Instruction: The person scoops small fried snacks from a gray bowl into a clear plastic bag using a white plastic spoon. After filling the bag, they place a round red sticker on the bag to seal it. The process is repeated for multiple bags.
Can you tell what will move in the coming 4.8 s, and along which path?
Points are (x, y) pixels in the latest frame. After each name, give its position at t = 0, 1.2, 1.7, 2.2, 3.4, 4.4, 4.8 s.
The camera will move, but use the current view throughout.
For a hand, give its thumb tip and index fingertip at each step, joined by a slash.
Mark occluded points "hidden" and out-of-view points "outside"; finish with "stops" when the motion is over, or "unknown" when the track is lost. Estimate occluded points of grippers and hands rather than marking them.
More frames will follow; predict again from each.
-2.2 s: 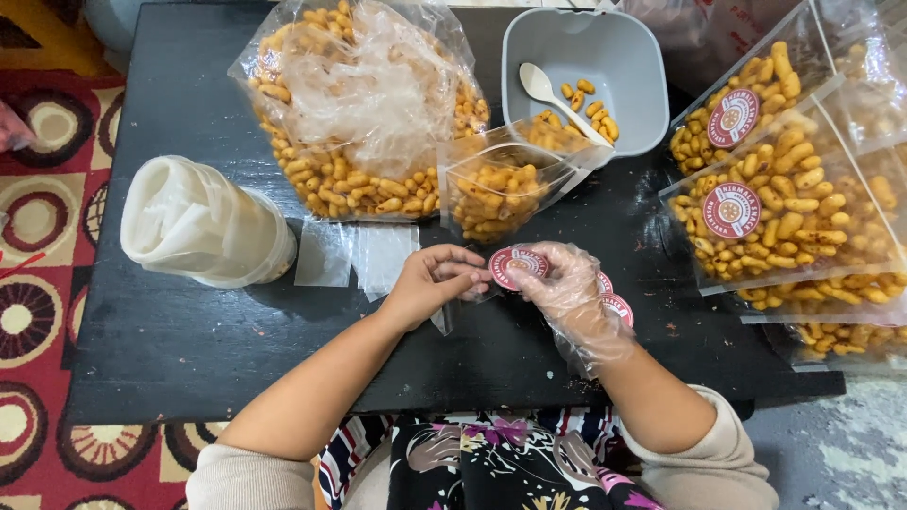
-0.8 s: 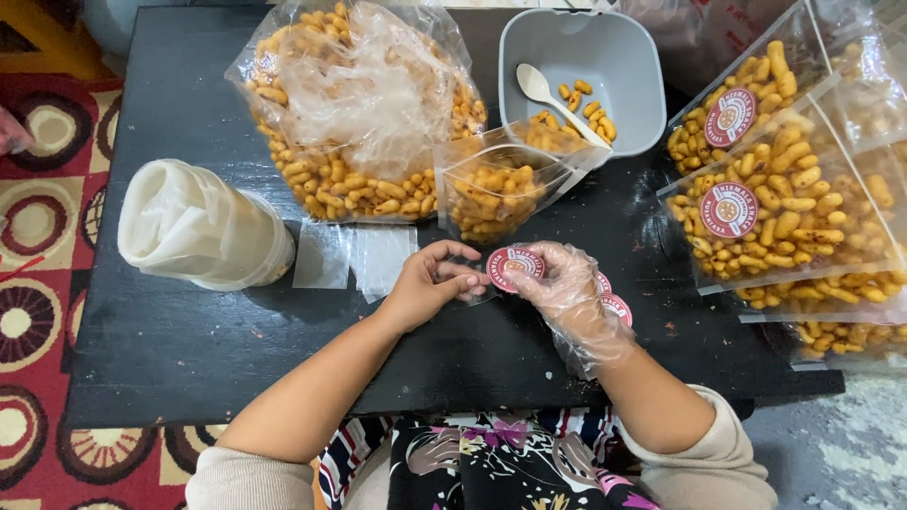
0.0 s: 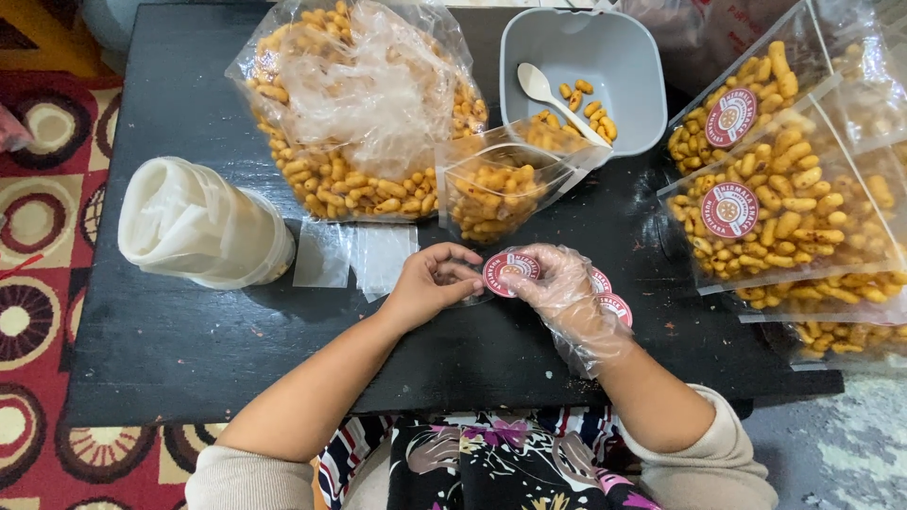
right hand: (500, 273)/(511, 252) (498, 276)/(513, 257) (494, 280)/(507, 257) (486, 286)/(484, 275) (486, 286)/(484, 281) (499, 280)/(492, 282) (501, 284)/(498, 283)

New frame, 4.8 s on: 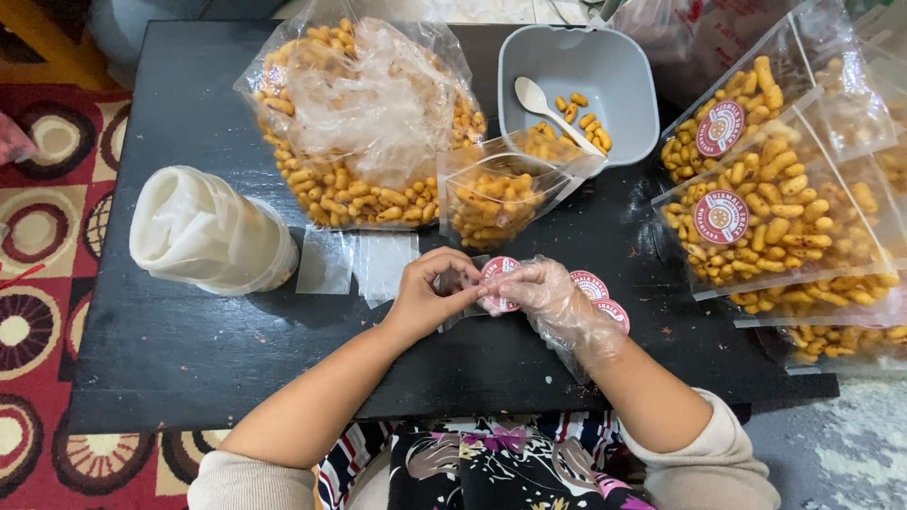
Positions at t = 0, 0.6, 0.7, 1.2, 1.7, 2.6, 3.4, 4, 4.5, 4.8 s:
round red sticker: (500, 283) (502, 283) (503, 283) (507, 278) (502, 283) (509, 275) (521, 274) (509, 286) stops
left hand: (486, 288)/(480, 277) (485, 288)/(480, 276) (486, 289)/(481, 278) (486, 289)/(487, 280) (485, 288)/(484, 274) (487, 293)/(488, 284) (470, 279)/(486, 276) (483, 280)/(483, 270) (485, 283)/(484, 273) (489, 290)/(485, 276)
right hand: (500, 288)/(496, 287) (493, 295)/(491, 288) (491, 301)/(490, 293) (483, 306)/(487, 293) (495, 296)/(492, 291) (497, 289)/(499, 281) (495, 284)/(499, 281) (496, 299)/(496, 284) stops

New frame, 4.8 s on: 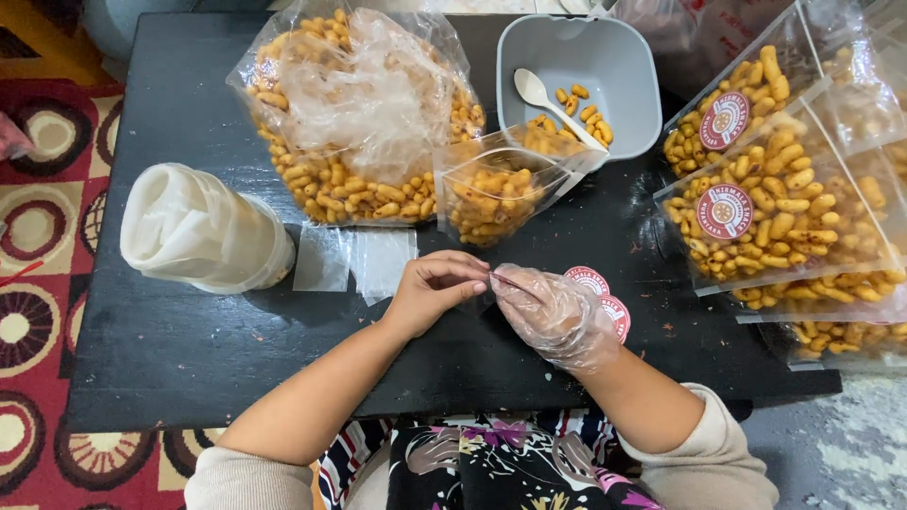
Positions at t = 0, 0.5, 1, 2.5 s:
round red sticker: (516, 286) (515, 286) (513, 264) (497, 269)
left hand: (489, 289)/(485, 274) (488, 288)/(487, 277) (482, 285)/(481, 276) (466, 276)/(455, 247)
right hand: (496, 297)/(500, 283) (496, 297)/(499, 284) (481, 298)/(484, 279) (497, 280)/(510, 243)

